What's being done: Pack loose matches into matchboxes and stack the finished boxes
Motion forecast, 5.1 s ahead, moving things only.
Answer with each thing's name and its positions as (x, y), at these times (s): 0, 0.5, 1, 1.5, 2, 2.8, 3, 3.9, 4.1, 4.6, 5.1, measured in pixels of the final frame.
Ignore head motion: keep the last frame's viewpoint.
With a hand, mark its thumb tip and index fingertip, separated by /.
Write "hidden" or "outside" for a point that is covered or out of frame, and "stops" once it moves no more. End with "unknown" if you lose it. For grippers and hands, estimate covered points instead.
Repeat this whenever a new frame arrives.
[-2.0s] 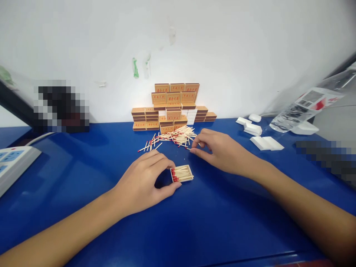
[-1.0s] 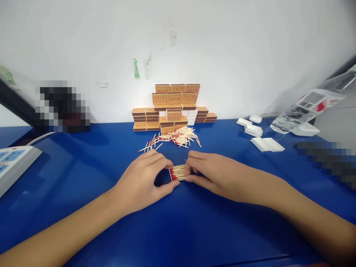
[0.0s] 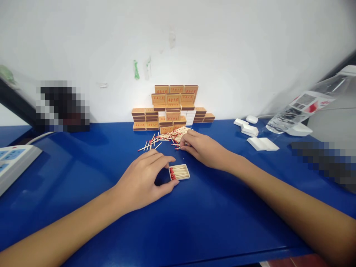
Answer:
red-tipped match: (180, 148) (179, 146) (179, 146) (176, 168) hidden hidden hidden hidden hidden hidden hidden
left hand: (175, 178)/(176, 163) (176, 178)/(176, 163) (175, 178)/(176, 161) (175, 178)/(177, 151) (174, 178)/(176, 151) (174, 179)/(177, 152) (174, 178)/(177, 151) (176, 182)/(179, 154) (176, 183)/(180, 156) stops
right hand: (182, 146)/(183, 149) (185, 147)/(185, 147) (189, 146)/(192, 149) (181, 168)/(184, 172) (181, 167)/(182, 171) (190, 171)/(193, 173) (187, 170)/(186, 172) (181, 171)/(180, 174) (183, 168)/(180, 171) (180, 171)/(179, 173) (181, 171)/(179, 171)

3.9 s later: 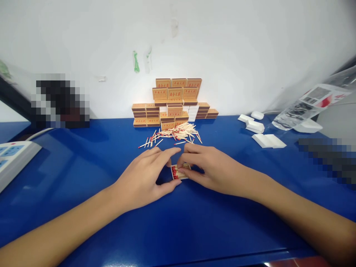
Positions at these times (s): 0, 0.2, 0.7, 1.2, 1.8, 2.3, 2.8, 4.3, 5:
matchbox tray filled with matches: (181, 172) (183, 174) (183, 174) (183, 174) (183, 174) (179, 165) (181, 169) stops
red-tipped match: hidden hidden hidden hidden hidden (194, 145) (183, 163) hidden hidden
red-tipped match: hidden hidden hidden hidden hidden hidden hidden (194, 146) (184, 160)
left hand: (177, 180)/(181, 152) (178, 181)/(183, 154) (178, 182)/(183, 155) (178, 182)/(183, 154) (177, 182)/(183, 152) (175, 171)/(176, 151) (176, 176)/(179, 152) stops
right hand: (183, 169)/(182, 172) (185, 166)/(182, 169) (182, 169)/(181, 171) (183, 169)/(181, 169) (184, 165)/(184, 165) (194, 147)/(201, 150) (188, 161)/(191, 163) (202, 146)/(205, 150) (193, 158)/(194, 161)

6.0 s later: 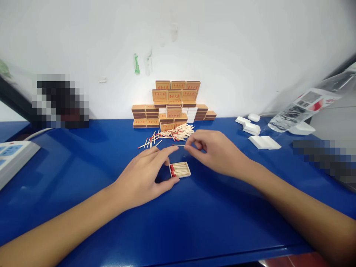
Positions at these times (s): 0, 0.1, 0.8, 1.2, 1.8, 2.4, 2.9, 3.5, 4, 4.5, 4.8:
red-tipped match: (179, 145) (179, 145) (176, 168) hidden hidden hidden hidden hidden hidden hidden hidden
red-tipped match: hidden hidden (198, 140) (198, 140) (190, 147) (178, 173) hidden hidden hidden hidden hidden
left hand: (175, 177)/(180, 149) (175, 177)/(179, 149) (175, 176)/(176, 154) (176, 175)/(175, 163) (176, 175)/(175, 166) (176, 175)/(175, 167) (176, 175)/(175, 167) (177, 175)/(176, 165) (175, 177)/(172, 168) (174, 173)/(170, 166) (174, 172)/(169, 166)
right hand: (186, 148)/(188, 152) (184, 142)/(187, 147) (180, 169)/(185, 173) (198, 136)/(201, 141) (195, 147)/(199, 152) (185, 171)/(184, 175) (183, 174)/(182, 177) (180, 176)/(187, 179) (179, 174)/(186, 178) (190, 151)/(189, 154) (187, 172)/(180, 178)

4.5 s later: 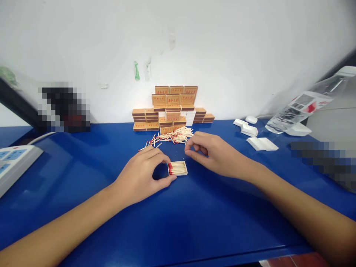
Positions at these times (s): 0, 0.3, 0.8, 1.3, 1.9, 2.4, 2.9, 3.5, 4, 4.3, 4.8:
matchbox tray filled with matches: (177, 168) (177, 168) (177, 167) (176, 163) (176, 163) (176, 163) (184, 152) (186, 151) (186, 149) (185, 147) (185, 145)
orange matchbox sleeve: (200, 110) (200, 110) (200, 110) (199, 108) (211, 103) (167, 144) (163, 147) (167, 152) (167, 150) (167, 148) (166, 145)
left hand: (174, 175)/(170, 168) (173, 174)/(169, 168) (174, 174)/(170, 167) (173, 169)/(169, 162) (173, 165)/(167, 145) (165, 155)/(165, 142) (162, 155)/(163, 143) (165, 160)/(168, 146) (165, 160)/(166, 145) (166, 153)/(165, 155) (166, 150)/(165, 143)
right hand: (188, 154)/(188, 157) (186, 174)/(179, 180) (195, 149)/(184, 149) (202, 104)/(206, 109) (214, 103)/(214, 108) (179, 149)/(184, 153) (190, 158)/(185, 149) (192, 157)/(185, 146) (189, 154)/(184, 144) (189, 152)/(185, 143) (189, 152)/(187, 142)

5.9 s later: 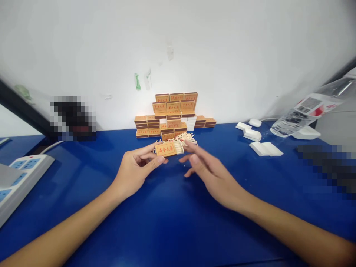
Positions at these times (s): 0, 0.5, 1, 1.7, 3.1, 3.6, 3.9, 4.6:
orange matchbox sleeve: (165, 149) (145, 134) (152, 130) stops
white matchbox tray: (259, 149) (259, 149) (259, 149) (259, 149) (197, 173) (167, 176) (169, 174) (173, 169)
red-tipped match: (193, 159) (193, 159) (193, 159) (193, 159) (193, 159) (191, 159) (171, 171) (173, 172)
left hand: (168, 159)/(168, 154) (147, 140)/(145, 130) (152, 134)/(149, 130) (151, 147)/(148, 145) (169, 176)/(168, 162) (165, 184)/(163, 171) (163, 179)/(160, 173) (170, 175)/(167, 168)
right hand: (187, 160)/(182, 143) (188, 156)/(181, 149) (188, 161)/(185, 165) (209, 133)/(209, 134) (211, 176)/(211, 181) (193, 160)/(197, 160) (177, 170)/(180, 173) (181, 165)/(182, 169)

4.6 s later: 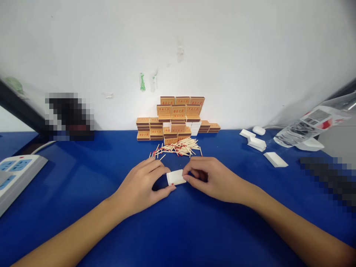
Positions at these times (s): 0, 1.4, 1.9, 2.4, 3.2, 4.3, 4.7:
small bunch of matches: hidden hidden hidden hidden (184, 155) (189, 168) (191, 170)
right hand: (187, 175)/(187, 179) (180, 180)/(184, 183) (181, 180)/(182, 183) (181, 181)/(183, 184) (185, 157)/(188, 156) (188, 170)/(193, 170) (193, 172)/(197, 173)

